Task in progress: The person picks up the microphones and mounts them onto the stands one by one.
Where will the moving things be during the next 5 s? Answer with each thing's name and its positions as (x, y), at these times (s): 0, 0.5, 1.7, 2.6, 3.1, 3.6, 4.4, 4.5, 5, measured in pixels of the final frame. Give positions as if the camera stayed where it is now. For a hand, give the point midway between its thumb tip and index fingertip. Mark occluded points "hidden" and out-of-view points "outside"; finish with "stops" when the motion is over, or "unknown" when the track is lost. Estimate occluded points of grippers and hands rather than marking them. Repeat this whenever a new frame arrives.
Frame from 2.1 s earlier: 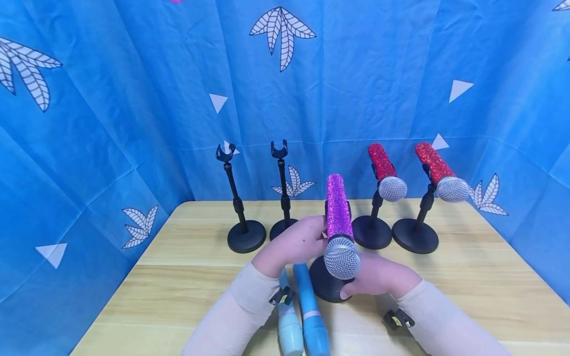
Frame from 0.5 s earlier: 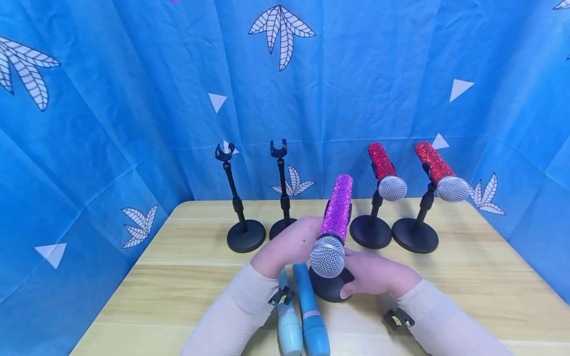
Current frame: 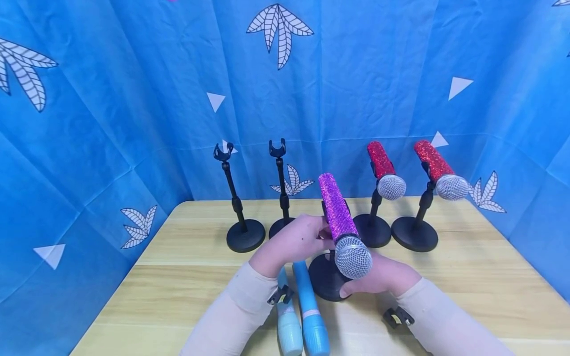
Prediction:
right hand: (332, 275) (331, 275) (331, 273) (331, 274) (334, 275) (331, 273) (338, 288) (337, 292) (338, 301)

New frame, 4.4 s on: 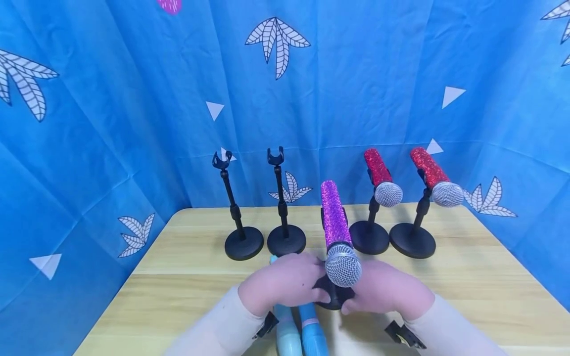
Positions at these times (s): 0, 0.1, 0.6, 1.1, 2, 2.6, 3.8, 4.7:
purple glitter microphone: (337, 231) (337, 231) (337, 231) (334, 208) (334, 188) stops
black microphone stand: (332, 283) (332, 283) (324, 275) (323, 244) (327, 225) (330, 228) (318, 232) (318, 232)
bright blue microphone: (309, 318) (309, 318) (309, 318) (309, 318) (309, 318) (309, 318) (320, 307) (325, 267)
left hand: (327, 291) (325, 299) (320, 309) (319, 283) (320, 256) (314, 248) (268, 204) (282, 194)
right hand: (337, 296) (336, 299) (337, 309) (332, 286) (332, 262) (331, 263) (316, 289) (323, 264)

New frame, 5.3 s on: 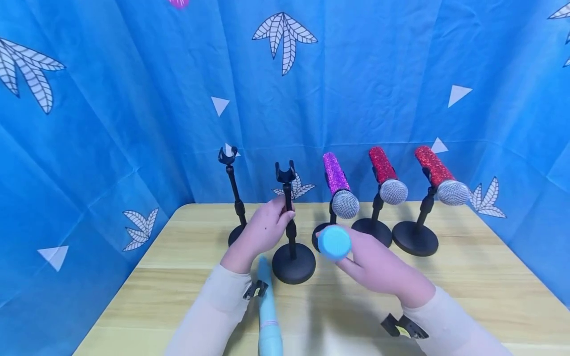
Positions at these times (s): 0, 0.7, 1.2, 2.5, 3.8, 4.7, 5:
bright blue microphone: (335, 241) (349, 170) (314, 144) (297, 204) (296, 207) (299, 200) (301, 199)
black microphone stand: (290, 226) (298, 243) (302, 248) (302, 252) stops
left hand: (290, 212) (299, 234) (303, 239) (304, 237) (302, 235) (302, 244) (302, 246)
right hand: (321, 246) (324, 184) (298, 158) (285, 195) (294, 203) (317, 272) (312, 276)

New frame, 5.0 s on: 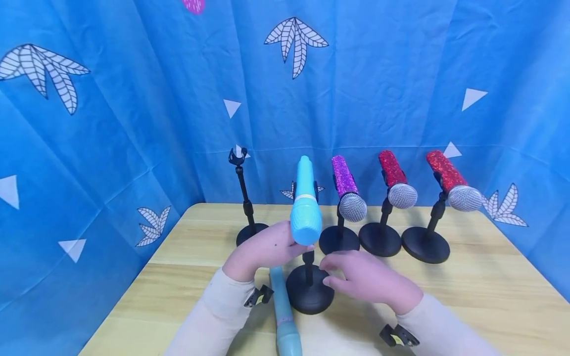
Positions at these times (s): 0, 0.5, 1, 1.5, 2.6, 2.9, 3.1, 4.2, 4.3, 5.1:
bright blue microphone: (305, 199) (305, 199) (306, 199) (308, 198) (308, 218) (308, 218) (308, 217) (308, 229) stops
black microphone stand: (308, 256) (308, 259) (308, 260) (309, 260) (308, 272) (308, 273) (308, 273) (308, 280) stops
right hand: (318, 277) (315, 291) stops

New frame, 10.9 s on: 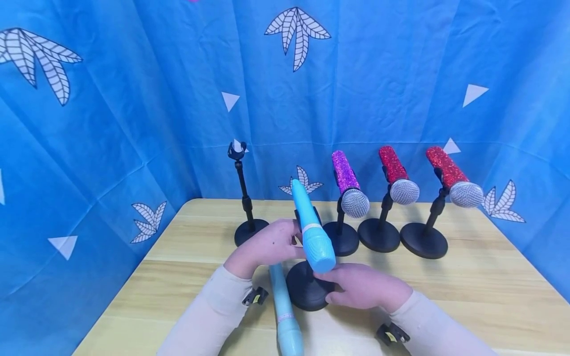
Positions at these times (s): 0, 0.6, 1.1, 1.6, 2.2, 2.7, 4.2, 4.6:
bright blue microphone: (311, 225) (311, 225) (311, 225) (311, 225) (309, 223) (298, 205) (294, 182) (294, 182)
black microphone stand: (308, 272) (308, 273) (309, 273) (309, 274) (308, 271) (298, 251) (296, 221) (296, 220)
left hand: (309, 250) (308, 251) (308, 258) (297, 304) (300, 311) (293, 288) (285, 242) (259, 231)
right hand: (316, 288) (317, 288) (317, 289) (321, 292) (319, 298) (309, 282) (302, 253) (296, 259)

